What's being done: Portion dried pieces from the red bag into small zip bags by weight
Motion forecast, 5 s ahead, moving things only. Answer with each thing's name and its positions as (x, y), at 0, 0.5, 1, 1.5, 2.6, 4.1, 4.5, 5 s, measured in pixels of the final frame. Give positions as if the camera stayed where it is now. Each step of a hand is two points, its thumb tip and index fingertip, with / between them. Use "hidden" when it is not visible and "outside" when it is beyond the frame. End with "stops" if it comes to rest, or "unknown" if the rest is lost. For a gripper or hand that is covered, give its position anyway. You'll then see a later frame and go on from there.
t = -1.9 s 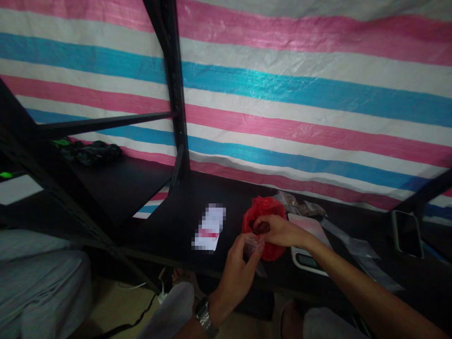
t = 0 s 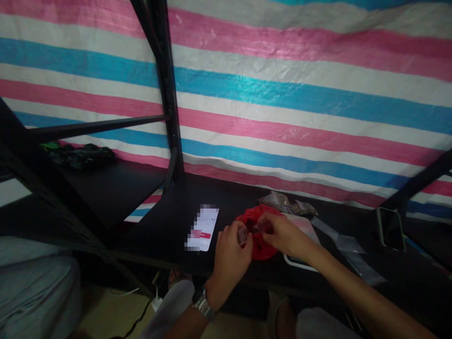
small clear zip bag: (242, 236) (238, 242) (225, 235) (222, 231) (243, 229) (229, 235) (227, 222) (231, 220)
left hand: (246, 234)/(247, 232) (243, 246)/(244, 239) (238, 238)/(234, 231) (236, 232)/(232, 227) (251, 224)/(248, 221) (239, 231)/(235, 225) (239, 223)/(233, 214) (241, 218)/(235, 212)
right hand: (267, 233)/(258, 227) (255, 231)/(248, 225) (256, 231)/(251, 226) (248, 231)/(244, 226) (259, 218)/(256, 212) (249, 223)/(245, 217) (246, 226)/(241, 220) (255, 222)/(252, 222)

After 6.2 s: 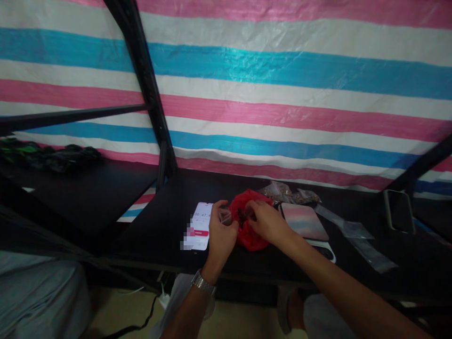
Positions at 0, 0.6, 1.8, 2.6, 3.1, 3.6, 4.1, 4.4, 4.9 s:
small clear zip bag: (225, 216) (220, 213) (244, 220) (245, 225) (263, 217) (257, 225) (253, 247) (249, 246) (232, 239)
left hand: (235, 221)/(228, 203) (231, 219)/(225, 201) (249, 218)/(244, 207) (256, 218)/(242, 206) (265, 223)/(259, 212) (251, 207)/(257, 211) (256, 246)/(250, 229) (249, 244)/(253, 235) (240, 226)/(238, 227)
right hand: (253, 217)/(247, 213) (246, 218)/(241, 213) (255, 217)/(248, 211) (256, 213)/(248, 211) (273, 210)/(274, 217) (275, 204)/(268, 209) (262, 222)/(259, 222) (264, 217)/(259, 216) (267, 218)/(263, 214)

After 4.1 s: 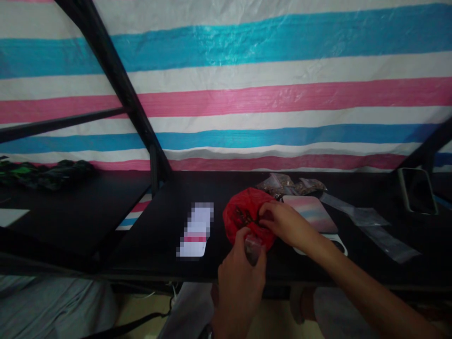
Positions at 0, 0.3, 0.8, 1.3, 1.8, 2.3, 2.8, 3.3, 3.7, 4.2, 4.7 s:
small clear zip bag: (253, 249) (250, 247) (227, 244) (231, 230) (218, 232) (220, 232) (227, 225) (237, 221) (238, 219) (241, 218) (242, 217)
pinch of brown dried pieces: hidden hidden hidden hidden hidden hidden (255, 206) (241, 211) hidden hidden hidden
left hand: (256, 247)/(249, 229) (249, 245)/(253, 234) (235, 229)/(233, 229) (235, 227)/(235, 228) (232, 223)/(220, 226) (232, 225)/(220, 226) (238, 215)/(227, 215) (249, 215)/(238, 209) (251, 219)/(239, 208) (255, 218)/(239, 208) (256, 218)/(240, 208)
right hand: (262, 220)/(259, 220) (263, 214)/(257, 214) (266, 215)/(262, 211) (258, 220)/(255, 215) (249, 225)/(249, 225) (249, 223)/(248, 221) (259, 201)/(259, 202) (246, 210)/(245, 208) (248, 219)/(240, 214) (249, 210)/(248, 208) (250, 209)/(252, 207)

